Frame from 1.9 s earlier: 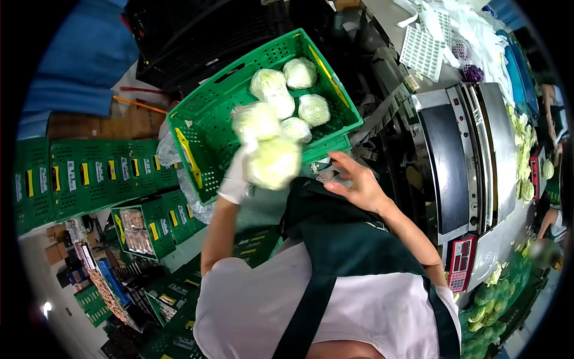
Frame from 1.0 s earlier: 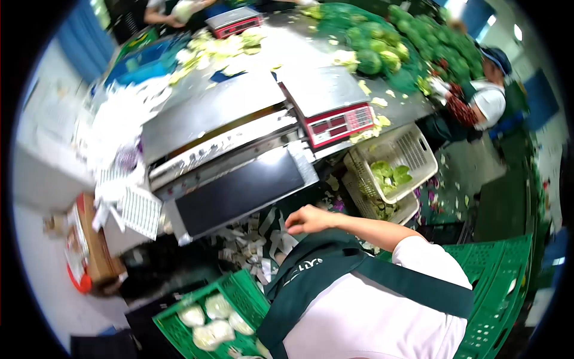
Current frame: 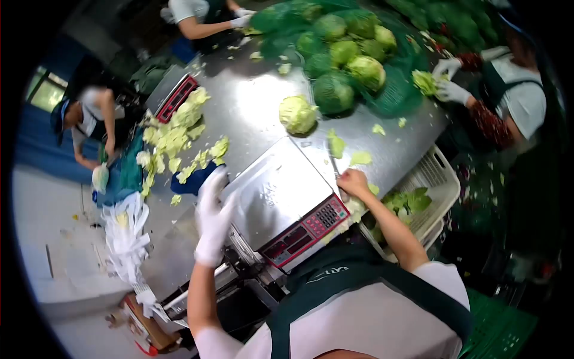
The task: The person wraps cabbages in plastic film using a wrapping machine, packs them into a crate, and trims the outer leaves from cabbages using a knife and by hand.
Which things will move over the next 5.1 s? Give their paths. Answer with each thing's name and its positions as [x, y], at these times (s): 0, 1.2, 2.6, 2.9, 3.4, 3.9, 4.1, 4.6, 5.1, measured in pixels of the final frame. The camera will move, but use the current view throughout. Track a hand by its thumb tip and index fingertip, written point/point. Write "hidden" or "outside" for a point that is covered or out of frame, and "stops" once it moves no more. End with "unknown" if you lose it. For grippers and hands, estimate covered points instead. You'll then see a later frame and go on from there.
curved knife: [335, 165] [344, 160] [418, 138] [403, 160] [400, 175] [398, 169] [391, 163] [400, 167] [410, 171]
small pale trimmed cabbage: [298, 115] [177, 148] [152, 187] stops
green cabbage: [365, 74] [365, 74] [386, 141] [377, 164] [379, 164] [384, 166] [370, 164] [376, 170] [372, 168]
left hand: [236, 192]/[224, 170] [169, 155]/[177, 148] [391, 140]/[380, 116] [381, 171]/[360, 145] [394, 164]/[376, 142] [394, 173]/[384, 138] [379, 165]/[369, 140] [384, 166]/[367, 145] [379, 157]/[366, 143]
right hand: [338, 178]/[344, 178] [356, 172]/[354, 175] [399, 154]/[403, 152] [395, 176]/[406, 169] [402, 186]/[408, 184] [396, 181]/[399, 171] [390, 177]/[389, 175] [394, 182]/[400, 179] [408, 181]/[408, 181]

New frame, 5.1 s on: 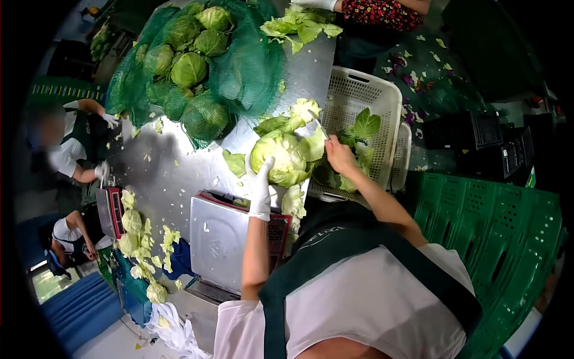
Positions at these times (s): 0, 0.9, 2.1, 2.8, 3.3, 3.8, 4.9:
curved knife: [322, 128] hidden [301, 112] [338, 121] [326, 114] [313, 106] hidden
green cabbage: [280, 158] [280, 152] [295, 114] [286, 135] [291, 130] [288, 143] [269, 163]
left hand: [269, 154]/[252, 147] [298, 168]/[253, 145] [307, 133]/[264, 106] [286, 161]/[257, 126] [284, 149]/[267, 108] [297, 158]/[263, 122] [236, 166]/[256, 151]
right hand: [326, 140]/[329, 138] [299, 148]/[293, 127] [316, 130]/[318, 113] [337, 128]/[342, 127] [291, 111]/[299, 97] [314, 123]/[319, 112] [358, 141]/[366, 131]

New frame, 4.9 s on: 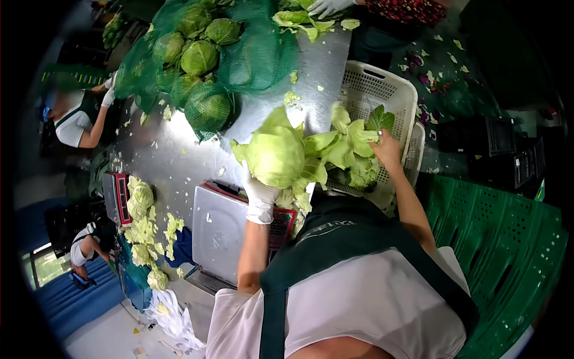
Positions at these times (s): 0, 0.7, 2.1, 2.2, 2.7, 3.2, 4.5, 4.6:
curved knife: hidden [308, 90] [326, 138] [326, 135] [334, 134] [313, 113] [308, 134] [308, 135]
green cabbage: [275, 156] [280, 162] [153, 242] stops
large green cabbage: [199, 57] [199, 57] [196, 56] [196, 55] [211, 58] [285, 139] [294, 148] [285, 153]
left hand: [242, 158]/[263, 143] [246, 163]/[272, 152] [200, 49]/[180, 54] [206, 40]/[180, 54] [214, 51]/[185, 52] [260, 139]/[282, 134] [302, 168]/[268, 130] [293, 171]/[255, 139]
right hand: [370, 138]/[379, 129] [299, 141]/[308, 136] [328, 165]/[331, 156] [329, 163]/[332, 156] [337, 159]/[339, 154] [314, 139]/[319, 134] [317, 152]/[318, 142] [310, 155]/[315, 144]

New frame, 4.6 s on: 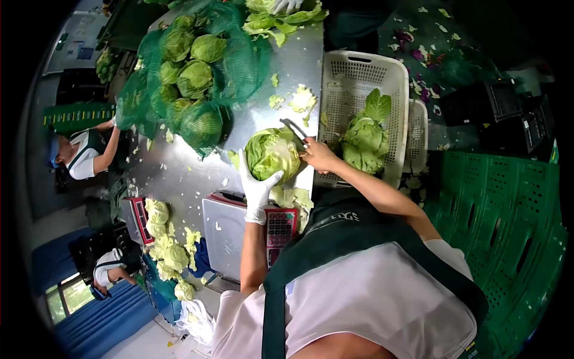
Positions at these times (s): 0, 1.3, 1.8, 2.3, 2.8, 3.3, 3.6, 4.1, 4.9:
curved knife: [297, 134] [328, 118] [374, 113] [305, 104] [317, 123] hidden hidden hidden [318, 125]
large green cabbage: [273, 155] [278, 161] [284, 155] [285, 141] [306, 134] [305, 154] [301, 154] [302, 157] [283, 166]
left hand: [282, 172]/[245, 147] [272, 178]/[252, 147] [294, 163]/[260, 121] [313, 158]/[276, 133] [329, 148]/[287, 123] [312, 173]/[282, 136] [308, 171]/[291, 125] [305, 176]/[298, 132] [292, 168]/[266, 153]
right hand: [302, 153]/[306, 141] [331, 128]/[331, 123] [369, 127]/[381, 114] [305, 126]/[320, 120] [331, 140]/[334, 119] [361, 123]/[364, 119] [310, 145]/[314, 121] [323, 151]/[330, 137] [306, 149]/[320, 133]

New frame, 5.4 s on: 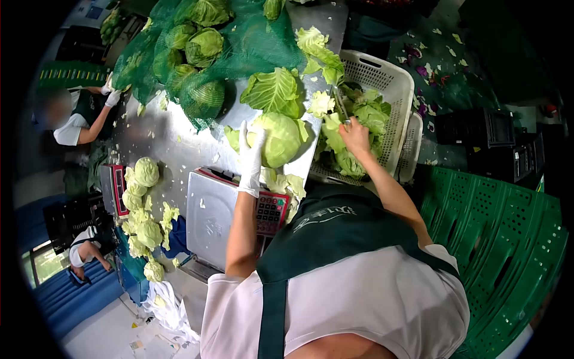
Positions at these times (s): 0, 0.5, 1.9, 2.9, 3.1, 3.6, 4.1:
curved knife: [343, 105] [296, 95] [303, 92] [315, 67] [355, 80] [356, 86] [357, 91]
large green cabbage: [274, 139] [278, 142] [284, 112] [303, 102] [294, 115] [302, 113] [286, 129]
left hand: [262, 129]/[245, 120] [252, 129]/[264, 123] [299, 133]/[260, 101] [310, 122]/[277, 87] [295, 136]/[262, 97] [310, 131]/[281, 98] [287, 144]/[259, 114]
right hand: [341, 123]/[347, 123] [296, 124]/[306, 122] [299, 114]/[307, 94] [325, 73]/[330, 60] [355, 86]/[356, 84] [298, 107]/[305, 82] [359, 110]/[367, 105]

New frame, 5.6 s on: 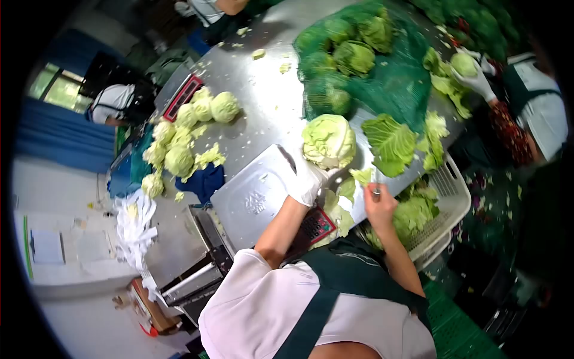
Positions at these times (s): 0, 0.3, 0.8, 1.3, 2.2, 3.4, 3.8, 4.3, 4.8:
curved knife: [377, 180] [396, 169] [394, 192] [408, 208] hidden [391, 179] [398, 187] [389, 176] [412, 168]
large green cabbage: [328, 141] [240, 124] [199, 134] stops
small leafy green cabbage: [354, 58] [354, 58] [354, 58] [356, 54] [361, 178] [371, 182] [380, 186] stops
left hand: [301, 135]/[323, 131] [221, 127]/[235, 116] [242, 82]/[244, 77] [371, 47]/[343, 36] [359, 167]/[358, 176] [372, 202]/[371, 159] [386, 202]/[381, 168] [387, 194]/[387, 165] [387, 199]/[384, 164]
right hand: [366, 186]/[371, 185] [377, 190]/[384, 187] [382, 210]/[387, 208] [394, 219]/[398, 220] [366, 193]/[388, 176] [386, 197]/[392, 184] [395, 207]/[411, 193] [392, 195]/[404, 179] [408, 180]/[406, 180]

